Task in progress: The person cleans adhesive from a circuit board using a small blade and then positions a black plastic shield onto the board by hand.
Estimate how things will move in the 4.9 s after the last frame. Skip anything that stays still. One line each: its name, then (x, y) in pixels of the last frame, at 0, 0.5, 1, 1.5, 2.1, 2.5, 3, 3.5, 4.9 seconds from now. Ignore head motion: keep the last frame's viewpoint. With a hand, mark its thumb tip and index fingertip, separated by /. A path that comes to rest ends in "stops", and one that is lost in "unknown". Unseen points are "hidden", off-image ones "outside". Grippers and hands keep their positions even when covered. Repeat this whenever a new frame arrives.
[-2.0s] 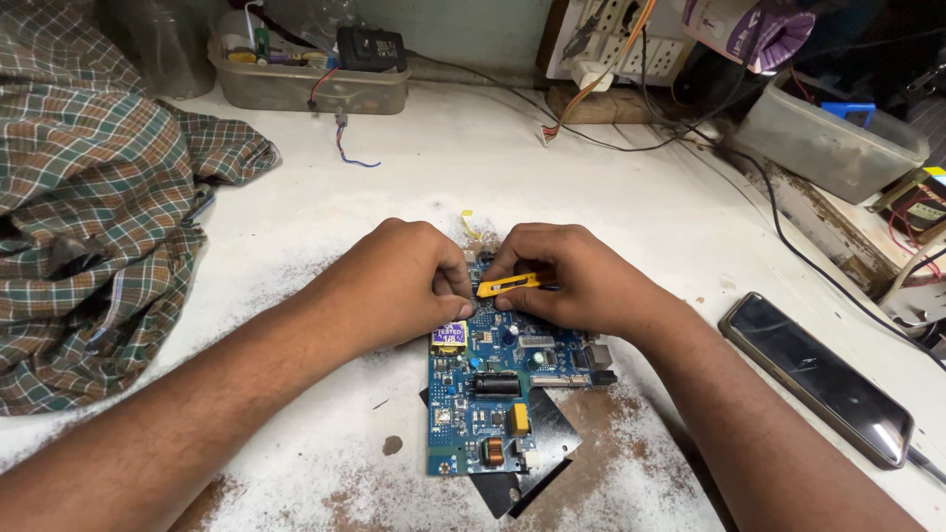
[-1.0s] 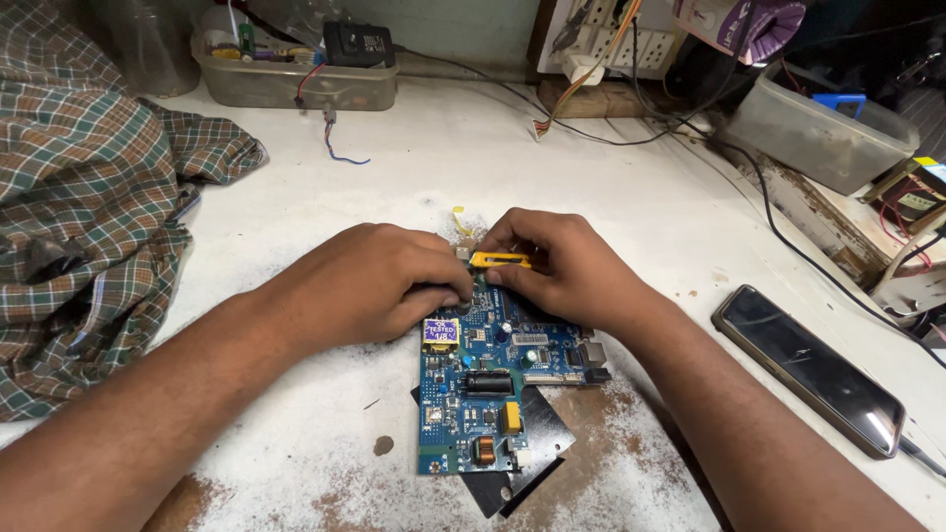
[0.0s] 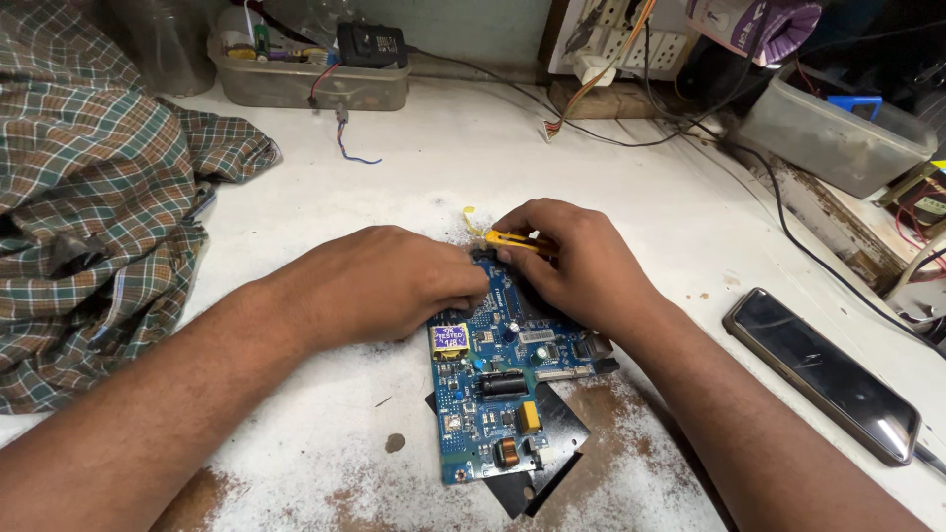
blue circuit board: (498, 355) (501, 352) (496, 352) (495, 335) stops
yellow utility knife: (519, 242) (515, 247) (518, 243) (522, 216) (534, 193) (525, 198) (523, 190) (507, 225) (507, 232)
black plastic shield: (544, 448) (547, 448) (541, 448) (541, 404) stops
left hand: (455, 308)/(470, 307) (451, 300)/(450, 305) (429, 228)/(430, 239) (413, 193)/(398, 207) (364, 218)/(443, 129) (395, 226)/(436, 210) (301, 134)/(312, 111) (438, 212)/(457, 195) (444, 219)/(467, 213)
right hand: (502, 257)/(499, 231) (501, 259)/(494, 234) (500, 255)/(498, 233) (525, 234)/(508, 197) (537, 208)/(535, 184) (535, 214)/(530, 194) (532, 204)/(531, 195) (501, 232)/(512, 227) (514, 244)/(508, 242)

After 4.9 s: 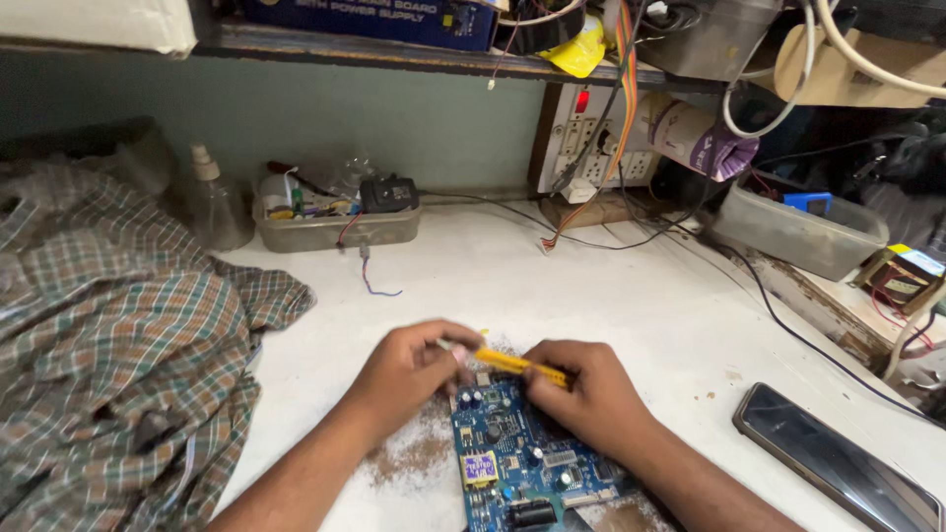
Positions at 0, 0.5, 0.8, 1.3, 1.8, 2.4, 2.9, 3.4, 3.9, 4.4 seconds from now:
blue circuit board: (520, 470) (520, 470) (520, 470) (520, 470) (520, 470) (520, 470) (503, 464) (497, 400) (554, 300) (564, 290)
yellow utility knife: (523, 366) (542, 305) (550, 301) (579, 318) (578, 327) (595, 339) (563, 351) (589, 338) (656, 313) (669, 310)
black plastic shield: (573, 523) (573, 523) (573, 523) (573, 523) (573, 523) (573, 523) outside (466, 474) (491, 338) (509, 331)
small yellow adhesive strip: (483, 334) (483, 334) (483, 334) (483, 334) (483, 334) (477, 350) (471, 326) (436, 298) (416, 278) (396, 259)
left hand: (467, 362)/(486, 353) (471, 346)/(498, 338) (474, 347)/(485, 349) (449, 317)/(466, 312) (470, 345)/(477, 331) (474, 341)/(474, 327) (464, 319)/(461, 311) (434, 303)/(431, 284) (410, 270)/(412, 257) (486, 329)/(487, 330)
right hand: (530, 379)/(525, 375) (556, 328)/(546, 323) (567, 327)/(559, 299) (586, 332)/(575, 288) (558, 334)/(547, 338) (558, 330)/(536, 329) (522, 388)/(534, 354) (555, 352)/(555, 324) (626, 298)/(633, 268) (638, 299)/(649, 268)

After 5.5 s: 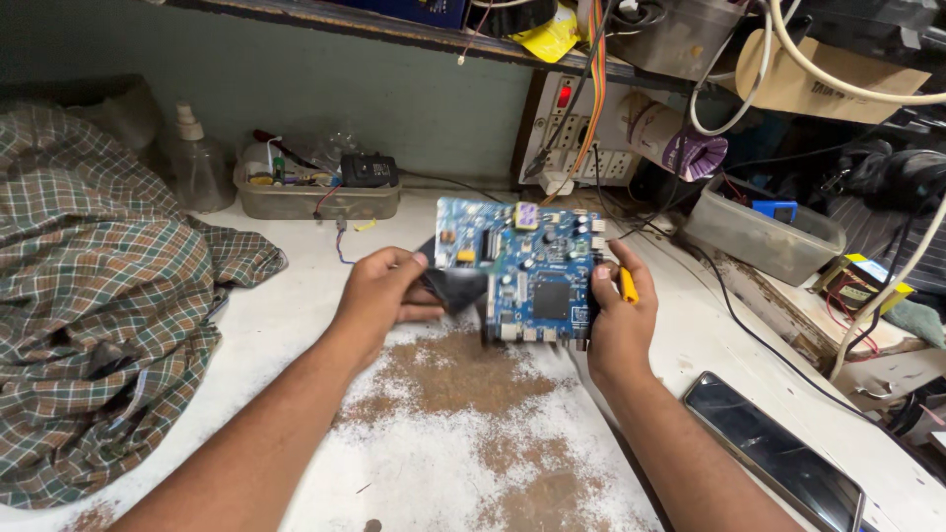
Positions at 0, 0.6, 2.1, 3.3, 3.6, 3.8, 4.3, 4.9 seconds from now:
blue circuit board: (523, 267) (514, 280) (471, 525) (456, 493) stops
yellow utility knife: (627, 285) (617, 287) (582, 276) (482, 401) stops
black plastic shield: (451, 281) (448, 220) (556, 456) hidden hidden hidden hidden hidden
left hand: (426, 265)/(432, 277) (436, 267)/(423, 231) (522, 428)/(545, 426) (482, 377)/(494, 381) (483, 379)/(495, 379) (482, 382)/(499, 384) (484, 376)/(499, 378) (488, 376)/(502, 381)
right hand: (597, 269)/(608, 241) (584, 275)/(595, 251) (564, 264)/(545, 261) (474, 435)/(449, 421) (474, 438)/(450, 426) stops

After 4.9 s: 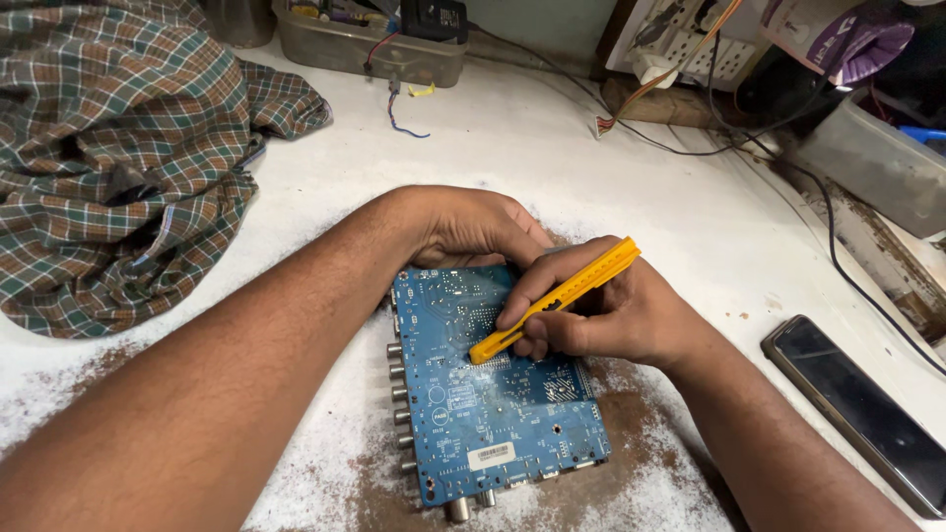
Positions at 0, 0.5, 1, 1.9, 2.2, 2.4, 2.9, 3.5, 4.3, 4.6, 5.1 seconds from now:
blue circuit board: (492, 384) (492, 385) (492, 385) (496, 383) (496, 342) (498, 334) (505, 329) stops
yellow utility knife: (556, 300) (563, 299) (568, 297) (581, 293) (587, 269) (586, 264) (585, 264) (594, 265) (587, 262) (575, 276) (582, 276)
black plastic shield: hidden hidden hidden hidden (564, 221) (560, 224) (546, 233) stops
left hand: (554, 272)/(563, 282) (550, 276)/(564, 284) (550, 276)/(563, 282) (545, 281)/(563, 287) (530, 256)/(558, 244) (531, 252)/(563, 228) (384, 270)/(436, 256) (410, 266)/(432, 261) (454, 384)/(469, 247) (420, 323)/(450, 318) (393, 285)/(435, 298)
right hand: (538, 334)/(513, 320) (542, 331)/(518, 319) (547, 332)/(522, 320) (562, 327)/(538, 323) (560, 299)/(541, 290) (557, 296)/(541, 286) (559, 294)/(543, 286) (567, 296)/(548, 291) (559, 288)/(542, 281) (545, 302)/(528, 294) (553, 307)/(534, 301)

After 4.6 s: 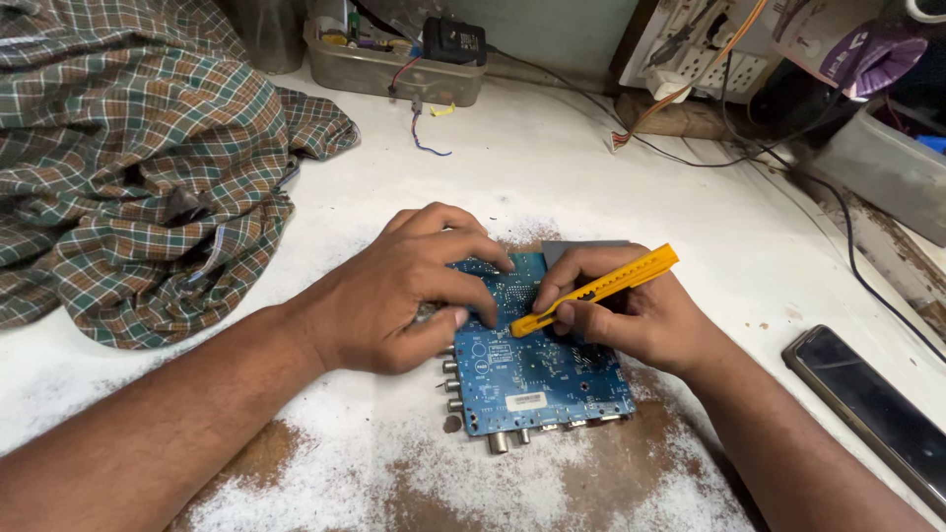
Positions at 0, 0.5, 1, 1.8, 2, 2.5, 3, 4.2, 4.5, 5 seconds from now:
yellow utility knife: (596, 290) (602, 290) (602, 286) (586, 285) (616, 275) (618, 268) (603, 284) (577, 316) (588, 319) (592, 298)
left hand: (449, 334)/(477, 329) (424, 298)/(463, 311) (428, 304)/(470, 325) (429, 301)/(463, 307) (430, 295)/(445, 308) (436, 290)/(447, 298) (441, 307)/(452, 300) (457, 317)/(457, 292) stops
right hand: (567, 315)/(550, 307) (574, 319)/(556, 313) (567, 313)/(550, 309) (552, 308)/(536, 298) (575, 297)/(558, 293) (575, 285)/(560, 281) (562, 304)/(543, 302) (549, 356)/(523, 346) (555, 359)/(529, 351) (552, 340)/(530, 316)

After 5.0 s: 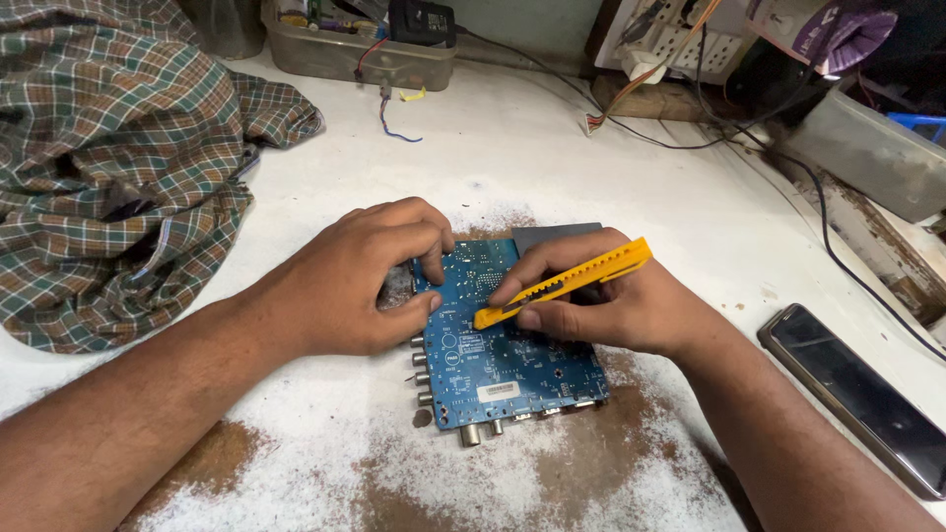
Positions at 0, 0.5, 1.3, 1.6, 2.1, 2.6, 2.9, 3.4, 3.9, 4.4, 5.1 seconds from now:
yellow utility knife: (563, 282) (547, 282) (589, 260) (576, 258) (531, 295) (545, 285) (544, 275) (569, 242) (658, 200) (649, 209) (669, 232)
black plastic shield: (554, 236) (554, 236) (554, 236) (554, 236) (554, 236) (554, 236) (554, 236) (554, 236) (554, 236) (579, 272) (607, 329)
right hand: (524, 326)/(501, 302) (502, 322)/(481, 294) (545, 301)/(525, 290) (532, 297)/(517, 281) (502, 339)/(483, 317) (512, 327)/(489, 310) (514, 314)/(493, 301) (533, 273)/(516, 254) (611, 182)/(591, 177) (594, 190)/(586, 200) (595, 251)/(622, 259)

